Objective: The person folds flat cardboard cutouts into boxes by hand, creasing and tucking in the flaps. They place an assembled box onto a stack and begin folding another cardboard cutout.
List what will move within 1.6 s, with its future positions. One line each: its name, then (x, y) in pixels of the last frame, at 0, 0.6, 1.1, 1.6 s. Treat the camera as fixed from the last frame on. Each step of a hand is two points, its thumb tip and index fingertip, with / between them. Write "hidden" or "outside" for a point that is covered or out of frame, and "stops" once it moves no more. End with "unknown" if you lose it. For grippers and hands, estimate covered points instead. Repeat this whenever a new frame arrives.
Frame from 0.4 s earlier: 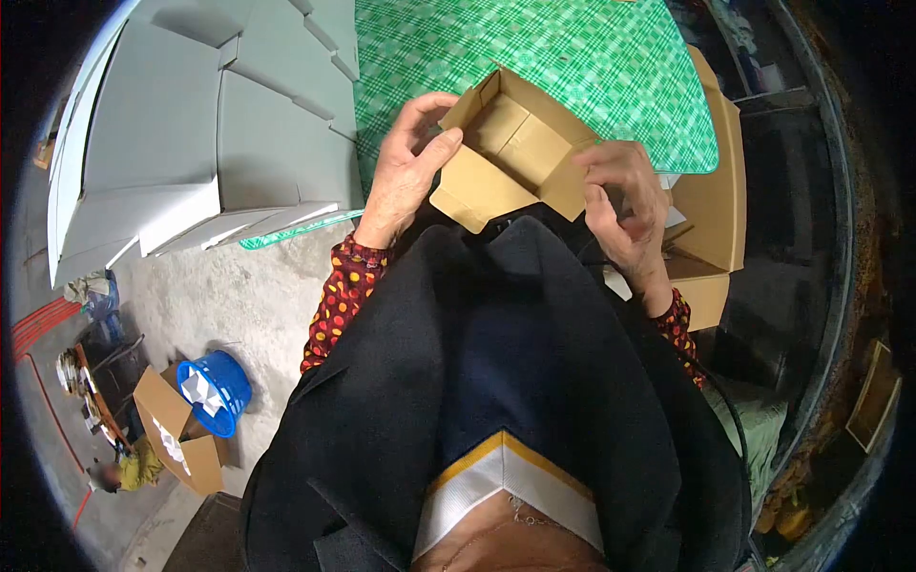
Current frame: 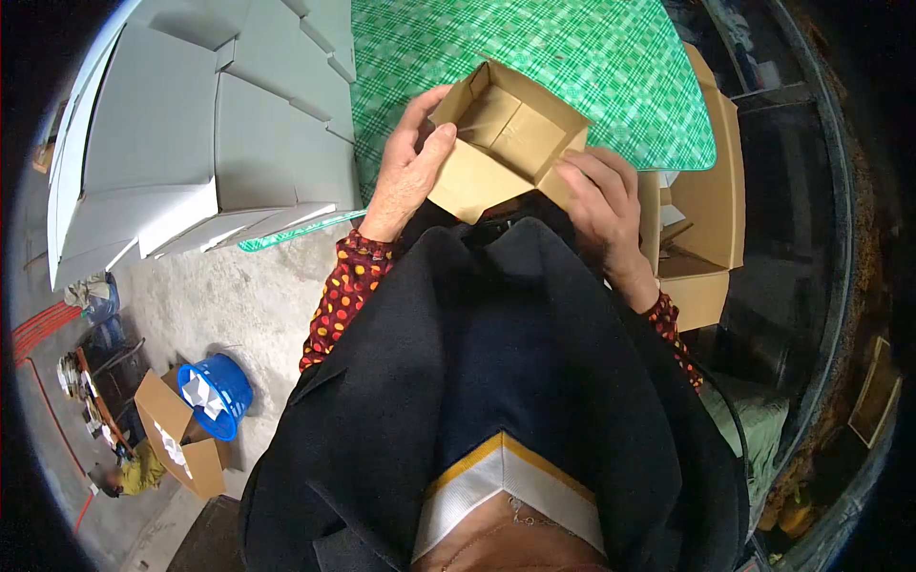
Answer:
small open cardboard box: (508, 137) (509, 136) (512, 124) (505, 119)
left hand: (452, 138)/(451, 99) (451, 133)/(451, 82) (462, 122)/(466, 67) (463, 126)/(459, 65)
right hand: (573, 190)/(563, 176) (505, 143)/(484, 136) (499, 138)/(478, 134) (546, 148)/(535, 134)

